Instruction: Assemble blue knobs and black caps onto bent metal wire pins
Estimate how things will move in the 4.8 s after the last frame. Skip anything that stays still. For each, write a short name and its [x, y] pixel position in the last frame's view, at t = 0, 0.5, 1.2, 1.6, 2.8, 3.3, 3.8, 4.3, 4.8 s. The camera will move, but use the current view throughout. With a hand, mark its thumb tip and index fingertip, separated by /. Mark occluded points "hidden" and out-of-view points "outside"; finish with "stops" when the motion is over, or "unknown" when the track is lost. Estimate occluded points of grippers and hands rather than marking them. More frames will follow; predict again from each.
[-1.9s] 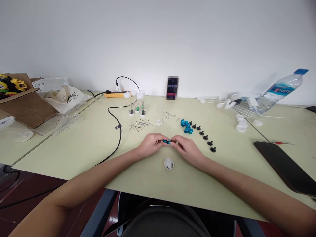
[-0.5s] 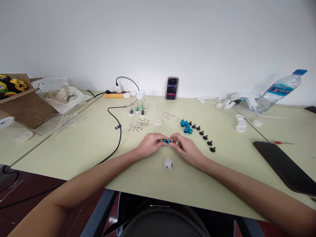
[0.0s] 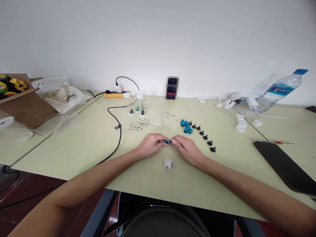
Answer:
blue knob with bent wire pin: [167, 142] [167, 140] [169, 141] [170, 140] [160, 134] [162, 136] stops
left hand: [168, 143]/[170, 142] [166, 142]/[169, 141] [168, 143]/[171, 141] [171, 141]/[172, 139] [162, 138]/[162, 137] [166, 141]/[163, 139] [167, 143]/[164, 137] [157, 123]/[155, 117] [164, 109]/[161, 105]
right hand: [173, 140]/[172, 145] [173, 140]/[172, 145] [171, 145]/[173, 146] [172, 145]/[177, 146] [181, 134]/[181, 138] unknown

